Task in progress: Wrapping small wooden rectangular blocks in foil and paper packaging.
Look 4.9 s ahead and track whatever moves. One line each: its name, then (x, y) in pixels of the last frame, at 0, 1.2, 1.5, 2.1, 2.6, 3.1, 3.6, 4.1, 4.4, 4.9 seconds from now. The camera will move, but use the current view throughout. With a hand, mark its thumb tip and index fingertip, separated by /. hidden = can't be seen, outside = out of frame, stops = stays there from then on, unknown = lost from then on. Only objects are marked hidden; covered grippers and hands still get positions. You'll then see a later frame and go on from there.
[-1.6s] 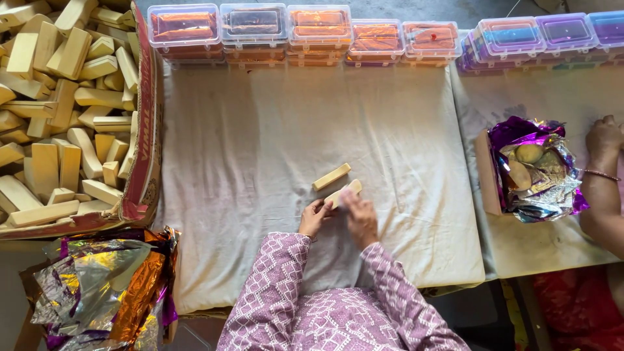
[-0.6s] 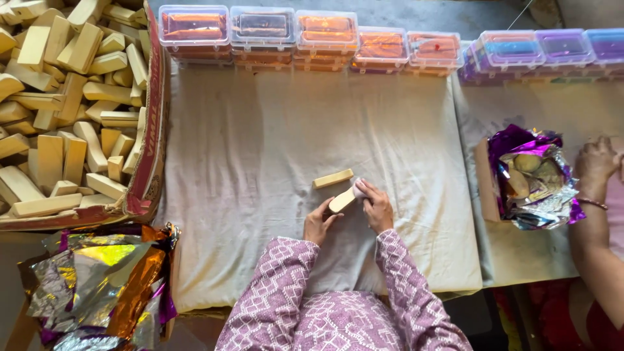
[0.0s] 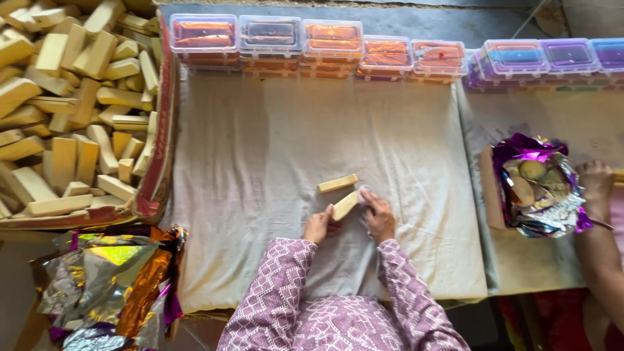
pale wooden block: (345, 205) (296, 186) stops
pale wooden block: (337, 183) (345, 190) (348, 200) (345, 204) (342, 203) (346, 199) (349, 200) (348, 199) (344, 202) (344, 203)
small pink cloth: (364, 195) (368, 198) (370, 200) (360, 189) (354, 191) (350, 197) (339, 209) (337, 213) (360, 188) (357, 189)
left hand: (330, 205)/(338, 219) (337, 201)/(331, 190) (337, 207)/(337, 206) stops
right hand: (367, 207)/(363, 190) (372, 210)/(367, 192) (374, 208)/(370, 191) (364, 200)/(359, 184) (359, 201)/(353, 184) (355, 208)/(348, 192) (344, 220)/(340, 205) (341, 228)/(335, 209) (362, 198)/(357, 182) (363, 195)/(355, 180)

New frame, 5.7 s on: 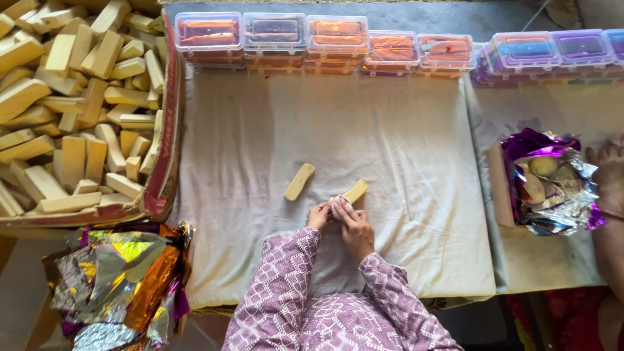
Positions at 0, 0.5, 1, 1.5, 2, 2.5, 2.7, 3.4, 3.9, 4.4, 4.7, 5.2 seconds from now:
small pink cloth: (337, 207) (349, 198) (336, 200) (363, 180) (347, 205) (350, 201) (361, 192) (346, 203) (348, 203) (379, 186) (347, 207) (347, 205)
left hand: (330, 200)/(337, 202) (330, 199)/(337, 202) (329, 198)/(336, 200) (334, 198)/(338, 200) (343, 213)/(333, 185) (343, 212)/(326, 185) (345, 211)/(337, 194) (342, 211)/(339, 199) (344, 211)/(340, 198) (342, 211)/(341, 196) (343, 215)/(336, 193) (344, 213)/(333, 195)
right hand: (345, 221)/(337, 202) (351, 209)/(345, 194) (344, 211)/(336, 194) (368, 191)/(364, 173) (357, 218)/(351, 198) (355, 214)/(350, 193) (367, 206)/(358, 189) (354, 216)/(345, 197) (359, 215)/(351, 196) (380, 198)/(378, 178) (355, 218)/(347, 201) (354, 220)/(346, 200)

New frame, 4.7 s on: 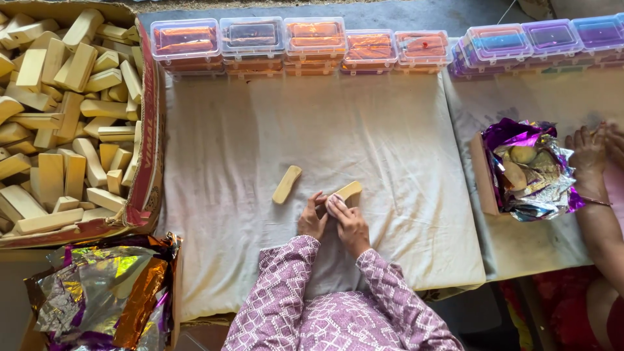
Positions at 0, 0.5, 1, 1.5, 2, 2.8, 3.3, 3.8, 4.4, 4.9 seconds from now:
small pink cloth: (333, 205) (334, 203) (335, 201) (343, 195) (342, 192) (347, 193) (344, 197) (354, 187) (351, 191) (349, 193)
right hand: (342, 216)/(333, 199) (341, 217)/(332, 198) (343, 214)/(334, 196) (348, 209)/(341, 192) (347, 205)/(339, 187) (356, 208)/(345, 189) (354, 211)/(340, 194) (359, 201)/(351, 182) (357, 203)/(349, 186) (353, 209)/(343, 191)

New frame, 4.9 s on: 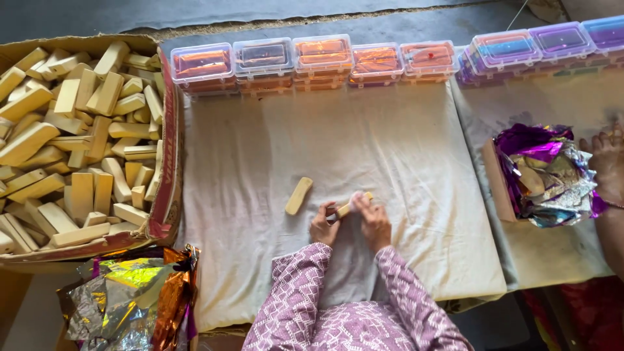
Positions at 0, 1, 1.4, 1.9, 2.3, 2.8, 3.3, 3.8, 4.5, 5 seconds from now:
small pink cloth: (357, 201) (365, 199) (349, 213) (351, 216) (367, 197) (368, 198) (341, 214) (341, 217) (354, 198) (359, 202)
right hand: (362, 217)/(351, 199) (369, 212)/(357, 199) (359, 227)/(345, 211) (362, 229)/(353, 210) (370, 209)/(365, 192) (372, 209)/(365, 191) (347, 229)/(341, 209) (347, 226)/(339, 208) (356, 207)/(350, 191) (363, 214)/(355, 199)

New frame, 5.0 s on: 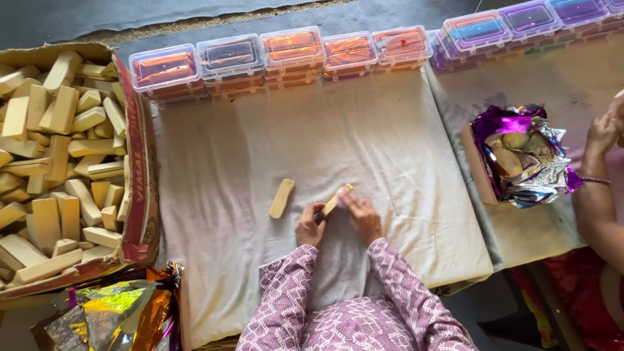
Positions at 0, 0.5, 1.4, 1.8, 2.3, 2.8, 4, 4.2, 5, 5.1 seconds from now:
pale wooden block: (282, 198) (282, 198) (282, 198) (282, 198) (282, 198) (285, 196) (317, 184) (327, 194) (326, 204) (325, 205)
pale wooden block: (335, 201) (339, 199) (332, 205) (332, 205) (332, 205) (333, 210) (330, 203) (333, 204) (327, 209) (326, 210)
small pink cloth: (342, 197) (335, 210) (359, 210) (313, 244) (219, 219) stops
left hand: (324, 217)/(321, 204) (330, 223)/(325, 211) (337, 231)/(318, 211) (303, 246)/(292, 228) (213, 224)/(185, 218) (294, 216)/(282, 197) (312, 201)/(303, 176) (320, 206)/(318, 184) (312, 218)/(302, 191) (317, 217)/(310, 191)
right hand: (347, 209)/(337, 195) (340, 226)/(332, 206) (359, 210)/(356, 200) (315, 236)/(308, 225) (346, 226)/(344, 208) (346, 214)/(328, 195) (337, 212)/(344, 185) (342, 211)/(343, 192) (341, 209)/(336, 194) (341, 209)/(335, 193)

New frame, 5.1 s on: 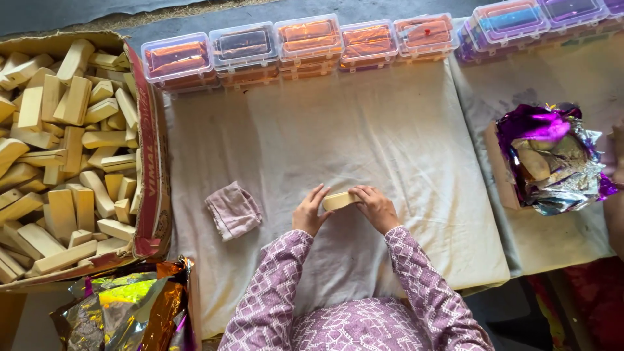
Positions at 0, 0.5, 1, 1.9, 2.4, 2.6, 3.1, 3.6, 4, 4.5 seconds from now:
pale wooden block: (340, 200) (344, 195) (341, 195) (346, 192) (337, 184) (334, 184) stops
pale wooden block: (341, 206) (346, 201) (343, 202) (347, 199) (339, 190) (336, 190) stops
silver and purple foil sheet: (127, 303) (127, 303) (127, 303) (127, 303) (127, 303) (127, 303) (127, 303) (123, 311) (118, 315) (99, 344)
left hand: (332, 212)/(325, 186) (332, 209)/(334, 190) (331, 209)/(331, 182) (319, 212)/(311, 176) (293, 269)/(281, 251) (273, 279)/(261, 265) (147, 330)/(130, 339) (113, 325)/(105, 311) (104, 332)/(93, 335) outside
right hand: (357, 205)/(351, 189) (357, 200)/(351, 185) (357, 201)/(351, 186) (359, 212)/(358, 167) (347, 191)/(347, 171) (344, 189)/(347, 173) (338, 199)/(338, 164) (340, 206)/(345, 162) (341, 208)/(342, 167) (340, 209)/(340, 167)

